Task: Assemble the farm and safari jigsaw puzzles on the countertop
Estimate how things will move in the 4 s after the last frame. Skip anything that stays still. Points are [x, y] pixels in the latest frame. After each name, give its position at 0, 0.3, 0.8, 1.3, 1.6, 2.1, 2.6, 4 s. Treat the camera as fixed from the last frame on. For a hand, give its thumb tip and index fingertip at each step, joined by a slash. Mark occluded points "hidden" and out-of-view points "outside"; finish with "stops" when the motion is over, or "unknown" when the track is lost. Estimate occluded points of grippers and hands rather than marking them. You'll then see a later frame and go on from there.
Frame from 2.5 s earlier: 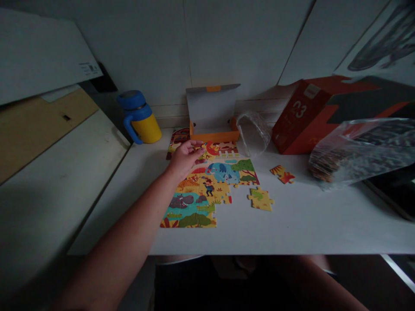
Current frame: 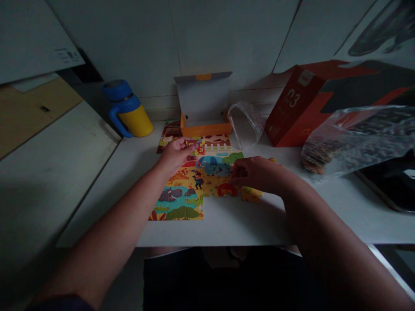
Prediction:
yellow-green puzzle piece: [251, 194] [253, 192] [263, 195] [277, 199] [288, 203] stops
red and orange leaf puzzle piece: [273, 161] [273, 161] [273, 161] [273, 161] [273, 165] [254, 185] [244, 186] [249, 198]
right hand: [234, 182]/[238, 179] [251, 198]/[248, 183] [239, 210]/[231, 187] [239, 193]/[235, 180] [273, 168]/[277, 164] [256, 174]/[253, 175] [248, 181]/[247, 179] [259, 203]/[260, 196]

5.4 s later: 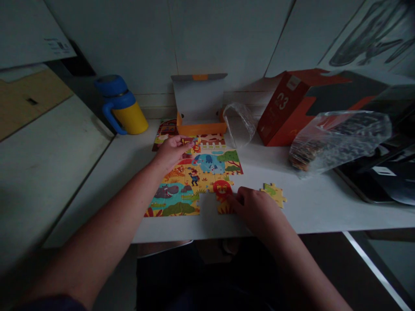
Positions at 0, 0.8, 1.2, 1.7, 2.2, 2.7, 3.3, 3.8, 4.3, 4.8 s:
grey-patterned edge puzzle piece: hidden [227, 163] [243, 179] [241, 183] [239, 183] hidden hidden [239, 183] stops
orange corner puzzle piece: hidden [198, 152] [194, 152] [195, 153] [196, 153] [210, 173] [241, 191] [245, 198] [243, 199] [244, 202]
left hand: [195, 144]/[191, 141] [208, 159]/[201, 155] [204, 152]/[197, 149] [203, 151]/[196, 149] [202, 151]/[199, 150] [208, 177]/[215, 163] [203, 150]/[202, 151] stops
right hand: [230, 196]/[238, 208] [226, 171]/[229, 171] [243, 184]/[244, 174] [241, 184]/[243, 174] [241, 182]/[243, 176] [219, 176]/[219, 164] [245, 197]/[242, 188] [249, 205]/[249, 191] [247, 203]/[248, 192] [266, 194]/[278, 186]

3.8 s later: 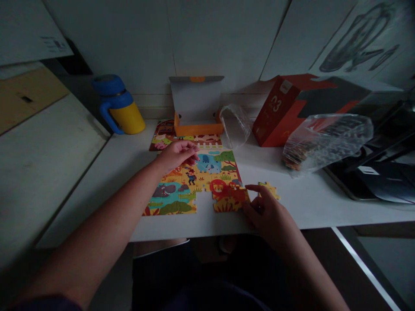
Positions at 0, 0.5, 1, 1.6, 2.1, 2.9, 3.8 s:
yellow-green puzzle piece: [270, 191] [270, 191] [267, 192] [267, 195] [241, 197] [195, 203] hidden
left hand: [200, 150]/[197, 153] [199, 151]/[197, 154] [199, 150]/[196, 153] [199, 150]/[196, 153] [199, 151]/[196, 154] [201, 151]/[197, 154] [210, 175]/[212, 169]
right hand: [244, 203]/[244, 190] [242, 201]/[244, 191] [260, 193]/[272, 184] [265, 200]/[274, 188] [245, 195]/[244, 186] [206, 198]/[207, 190] [235, 200]/[233, 187]

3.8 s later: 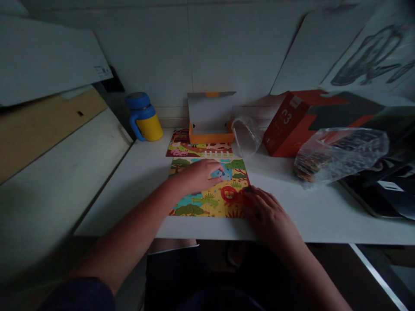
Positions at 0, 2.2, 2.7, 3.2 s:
safari jigsaw puzzle: [209, 190] [167, 198] [151, 193] [138, 187]
left hand: [222, 181]/[224, 176] [150, 230]/[165, 216] [118, 210]/[130, 203] [123, 180]/[128, 176]
right hand: [246, 207]/[244, 194] [197, 178]/[197, 173] [187, 191]/[188, 188] [168, 217]/[163, 217]

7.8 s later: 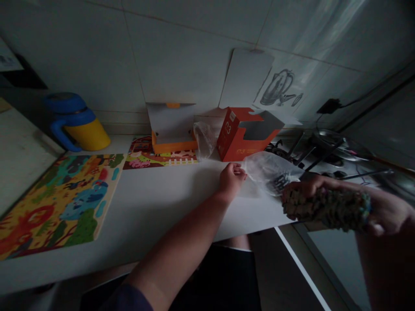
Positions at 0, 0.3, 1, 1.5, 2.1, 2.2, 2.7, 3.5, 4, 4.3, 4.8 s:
thick stack of puzzle pieces: [326, 207] [263, 209] [184, 175] [184, 177] [177, 172] [177, 172] [167, 170] [166, 166] [160, 163] stops
dark blue puzzle piece: hidden hidden hidden hidden hidden hidden [166, 161] [173, 159] [177, 177] [178, 174] [178, 174]
turquoise puzzle piece: hidden hidden hidden hidden hidden hidden hidden hidden [167, 156] [168, 157] [175, 162]
right hand: [366, 228]/[301, 197] [298, 226]/[256, 196] [180, 194]/[181, 161] [177, 190]/[176, 165] [172, 171]/[178, 166] [171, 171]/[179, 166] [176, 168]/[184, 168] [186, 159]/[185, 164] [185, 175]/[185, 176] [186, 175]/[184, 171] [184, 167]/[184, 163]

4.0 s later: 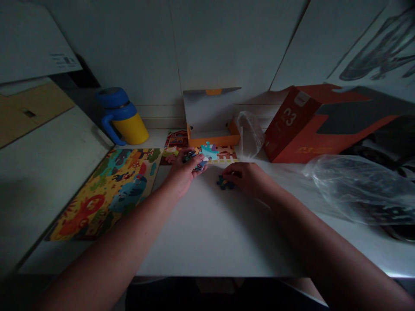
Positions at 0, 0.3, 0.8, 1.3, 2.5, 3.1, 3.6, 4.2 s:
thick stack of puzzle pieces: [198, 159] [199, 159] [200, 161] [204, 162] [204, 161] [204, 163] [210, 168] [209, 167]
turquoise puzzle piece: [209, 152] [210, 153] [218, 159] [239, 159] [253, 176] [218, 206] stops
left hand: [202, 156]/[194, 152] [203, 157]/[194, 152] [212, 163]/[201, 152] [210, 161]/[202, 152] [209, 159]/[201, 152] [211, 160]/[202, 154] [221, 174]/[213, 156] [219, 173]/[211, 156]
right hand: [226, 175]/[225, 177] [228, 176]/[225, 170] [227, 166]/[225, 161] [240, 158]/[242, 157] [256, 185]/[259, 178] [223, 214]/[226, 203] [226, 173]/[231, 169] [228, 171]/[232, 170]

